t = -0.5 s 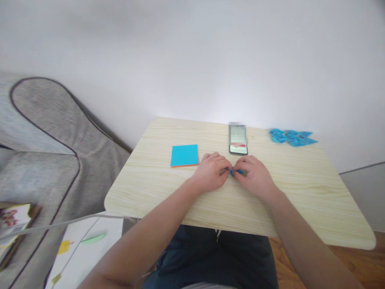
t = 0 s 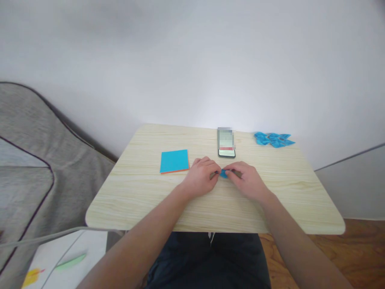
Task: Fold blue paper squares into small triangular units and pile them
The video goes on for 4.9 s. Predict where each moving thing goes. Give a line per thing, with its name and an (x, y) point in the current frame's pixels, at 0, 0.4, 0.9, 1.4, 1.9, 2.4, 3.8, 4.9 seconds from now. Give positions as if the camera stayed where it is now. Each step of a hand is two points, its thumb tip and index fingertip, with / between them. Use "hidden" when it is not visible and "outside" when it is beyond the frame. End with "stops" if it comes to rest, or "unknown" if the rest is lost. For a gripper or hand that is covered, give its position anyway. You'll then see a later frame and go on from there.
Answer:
small folded blue paper unit: (224, 173) (228, 174) (261, 162) (293, 148) (290, 145) hidden (291, 148) (291, 148)
blue paper square: (174, 161) (174, 161) (174, 161) (174, 161) (174, 161) (174, 161) (176, 162) (172, 142)
left hand: (217, 175)/(220, 175) (218, 177)/(222, 177) (220, 177)/(228, 170) (220, 177)/(226, 175) (220, 177)/(226, 175) (201, 166)/(205, 161) (179, 170)/(178, 161) (164, 153)/(168, 150)
right hand: (229, 173)/(225, 171) (236, 173)/(233, 171) (271, 159)/(268, 161) (304, 148)/(300, 150) (299, 145)/(298, 145) (282, 142)/(281, 139) (191, 169)/(189, 166) (200, 160)/(199, 151)

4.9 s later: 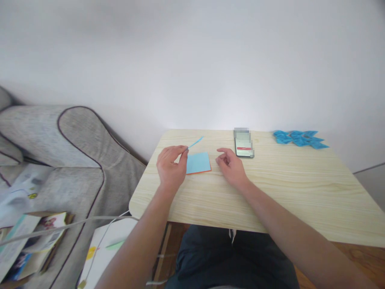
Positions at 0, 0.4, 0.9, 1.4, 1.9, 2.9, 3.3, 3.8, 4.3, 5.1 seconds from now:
blue paper square: (194, 144) (235, 185) (243, 197) (247, 200) (248, 199) (244, 194) stops
left hand: (188, 153)/(191, 151) (229, 194)/(234, 191) (233, 205)/(241, 199) (251, 215)/(249, 218) (237, 210)/(240, 197) (232, 206)/(239, 198) stops
right hand: (219, 159)/(218, 151) (249, 195)/(243, 187) (260, 208)/(254, 204) (263, 215)/(256, 207) (255, 198)/(253, 197) (250, 194)/(249, 192) stops

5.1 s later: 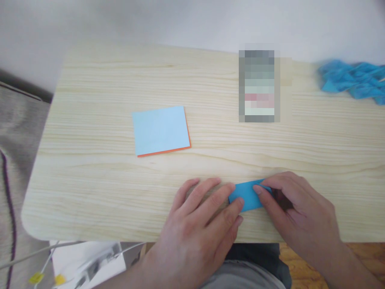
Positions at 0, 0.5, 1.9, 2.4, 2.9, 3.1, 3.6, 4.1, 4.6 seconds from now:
blue paper square: (250, 196) (249, 195) (249, 197) (256, 204) (255, 212) (254, 224) (255, 242) (257, 224) (253, 216)
left hand: (233, 220)/(246, 205) (232, 218)/(245, 204) (234, 211)/(246, 204) (236, 216)/(245, 204) (246, 249)/(248, 228) (249, 276)/(254, 255) (259, 276)/(257, 265) (249, 239)/(253, 236) (244, 225)/(244, 209)
right hand: (259, 191)/(262, 190) (258, 191)/(262, 190) (266, 190)/(268, 185) (258, 209)/(279, 188) (285, 210)/(284, 194) (280, 210)/(274, 196) (275, 259)/(263, 255) (273, 243)/(266, 237) (265, 218)/(265, 220)

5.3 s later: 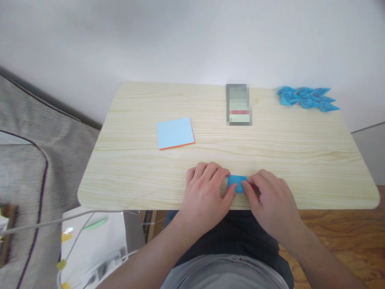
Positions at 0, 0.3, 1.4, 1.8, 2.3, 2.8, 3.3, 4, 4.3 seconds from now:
left hand: (234, 184)/(230, 178) (236, 184)/(231, 178) (234, 187)/(234, 178) (237, 190)/(238, 175) (231, 192)/(241, 193) (231, 191)/(232, 193) (231, 191)/(230, 189) (234, 181)/(228, 182) (231, 186)/(229, 182)
right hand: (244, 183)/(250, 192) (245, 184)/(249, 191) (246, 190)/(247, 181) (246, 194)/(250, 182) (252, 198)/(248, 188) (245, 196)/(241, 188) (244, 194)/(242, 192) (243, 188)/(245, 189) (244, 189)/(245, 189)

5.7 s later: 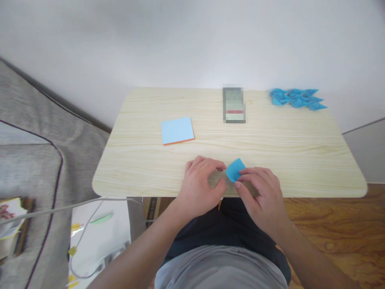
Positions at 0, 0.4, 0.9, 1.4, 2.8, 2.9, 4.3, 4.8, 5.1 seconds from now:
blue paper square: (235, 171) (236, 171) (235, 172) (236, 175) (234, 172) (234, 172) (242, 180) (243, 182) (239, 190)
left hand: (221, 180)/(226, 171) (225, 180)/(228, 171) (222, 179)/(227, 174) (224, 182)/(227, 180) (224, 182)/(229, 177) (224, 183)/(230, 176) (232, 179)/(234, 173) (230, 184)/(236, 172) (230, 183)/(232, 180)
right hand: (238, 184)/(238, 183) (240, 186)/(239, 184) (240, 186)/(240, 184) (243, 189)/(241, 186) (237, 189)/(237, 184) (237, 188)/(237, 183) (257, 186)/(259, 182) (257, 190)/(258, 186) (253, 201)/(252, 183)

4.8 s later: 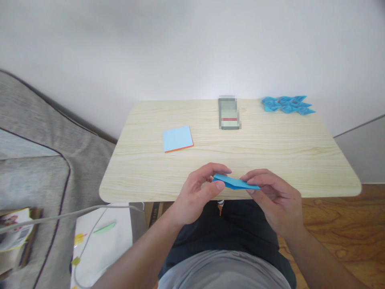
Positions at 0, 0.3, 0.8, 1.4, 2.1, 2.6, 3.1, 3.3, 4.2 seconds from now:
blue paper square: (236, 183) (234, 190) (233, 185) (240, 185) (242, 183) (240, 188) (229, 177) (228, 180) (226, 171)
left hand: (224, 184)/(230, 174) (226, 185)/(227, 181) (228, 179)/(227, 174) (230, 188)/(233, 173) (226, 188)/(225, 162) (215, 190)/(232, 183) (217, 185)/(227, 182) (218, 185)/(226, 181) (216, 182)/(215, 170)
right hand: (249, 190)/(249, 185) (246, 200)/(244, 183) (241, 185)/(239, 168) (246, 179)/(244, 160) (251, 176)/(250, 158) (245, 178)/(236, 162) (242, 173)/(234, 161) (238, 197)/(230, 179) (232, 171)/(234, 172)

